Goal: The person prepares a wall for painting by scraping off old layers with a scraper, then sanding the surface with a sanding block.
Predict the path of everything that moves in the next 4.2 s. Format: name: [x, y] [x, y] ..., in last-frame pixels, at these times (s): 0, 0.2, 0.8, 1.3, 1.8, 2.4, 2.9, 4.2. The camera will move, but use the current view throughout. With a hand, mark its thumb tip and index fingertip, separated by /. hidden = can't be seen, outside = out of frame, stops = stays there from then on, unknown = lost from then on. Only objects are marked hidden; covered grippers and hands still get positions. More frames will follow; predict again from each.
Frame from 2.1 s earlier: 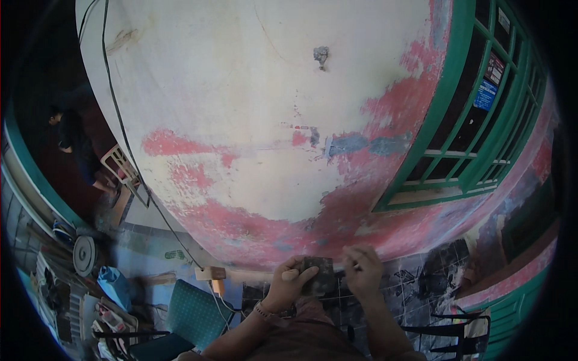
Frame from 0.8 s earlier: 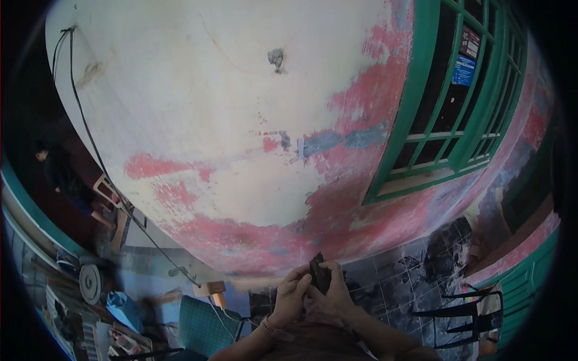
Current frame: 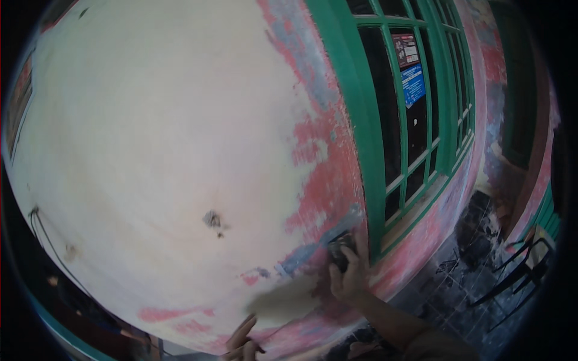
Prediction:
dark sanding block: [341, 250] [308, 179] [320, 177] [310, 200] [300, 217] [304, 240] [323, 310] [397, 287]
scraper with wooden handle: [251, 347] hidden hidden hidden hidden [213, 328] [271, 351] [387, 327]
left hand: [250, 341]/[253, 324] [200, 337]/[183, 307] [195, 313]/[171, 290] [208, 321]/[177, 294] [207, 317]/[179, 293] [201, 310]/[175, 287] [269, 338]/[257, 320] [396, 325]/[400, 290]
right hand: [338, 261]/[347, 241] [311, 212]/[313, 186] [317, 216]/[328, 190] [296, 223]/[301, 202] [283, 239]/[293, 221] [288, 260]/[300, 238] [323, 322]/[323, 311] [401, 294]/[394, 288]

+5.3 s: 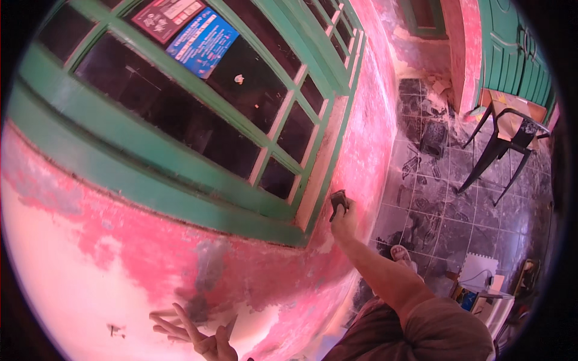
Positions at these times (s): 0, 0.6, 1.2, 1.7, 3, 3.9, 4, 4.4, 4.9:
dark sanding block: [339, 203] [349, 157] [358, 152] [355, 138] [358, 129] [344, 150] [345, 146] hidden hidden
scraper with wooden handle: [215, 343] [204, 315] [202, 322] [201, 320] [204, 313] [203, 313] [202, 313] hidden hidden
left hand: [218, 330]/[181, 314] [215, 306]/[167, 307] [207, 324]/[186, 313] [215, 323]/[197, 308] [216, 308]/[164, 310] [213, 312]/[163, 309] [213, 315]/[171, 302] [217, 297]/[173, 295] [220, 292]/[175, 287]
right hand: [340, 208]/[342, 200] [346, 160]/[349, 159] [355, 154]/[357, 148] [355, 138]/[353, 136] [357, 127]/[356, 127] [347, 152]/[345, 150] [347, 154]/[345, 151] [344, 168]/[342, 164] [341, 164]/[339, 160]

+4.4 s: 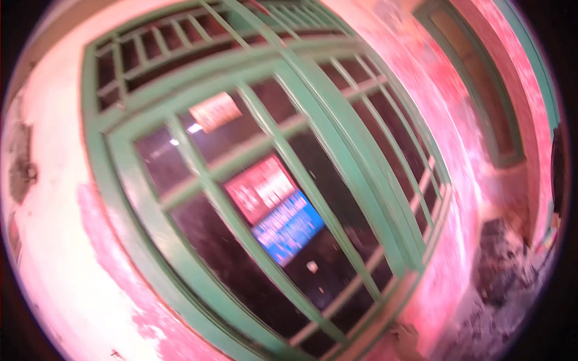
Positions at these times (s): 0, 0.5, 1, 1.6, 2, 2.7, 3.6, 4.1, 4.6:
right hand: [391, 337]/[390, 334] [389, 333]/[389, 328] [390, 338]/[389, 336] [387, 348]/[385, 346] [381, 348]/[378, 347] [384, 358]/[382, 360] [469, 342]/[459, 348] unknown

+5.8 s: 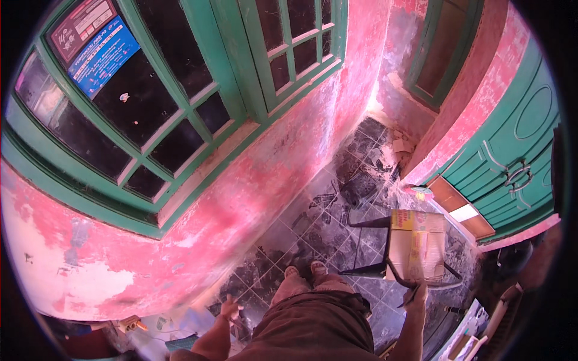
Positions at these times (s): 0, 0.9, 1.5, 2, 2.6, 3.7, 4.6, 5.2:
dark sanding block: [409, 296] [397, 279] [381, 273] [375, 278] [353, 277] [475, 307] [462, 344] [463, 339]
scraper with wooden handle: [235, 313] [240, 311] [249, 281] [272, 267] [322, 275] [490, 278] [501, 308] [494, 311]
black metal chair with cardboard-covered seat: [415, 245] [375, 223] [352, 216] [358, 207] stops
left hand: [240, 305]/[237, 296] [249, 307]/[247, 297] [260, 276]/[259, 269] [281, 270]/[284, 262] [335, 287]/[343, 272] [489, 287]/[486, 288] [496, 315]/[495, 315] [491, 318]/[490, 314]
right hand: [420, 278]/[415, 282] [396, 261]/[393, 264] [378, 255]/[374, 260] [394, 256]/[392, 256] [383, 252]/[382, 247] [481, 310]/[480, 306] [459, 350]/[459, 349] [461, 341]/[455, 341]

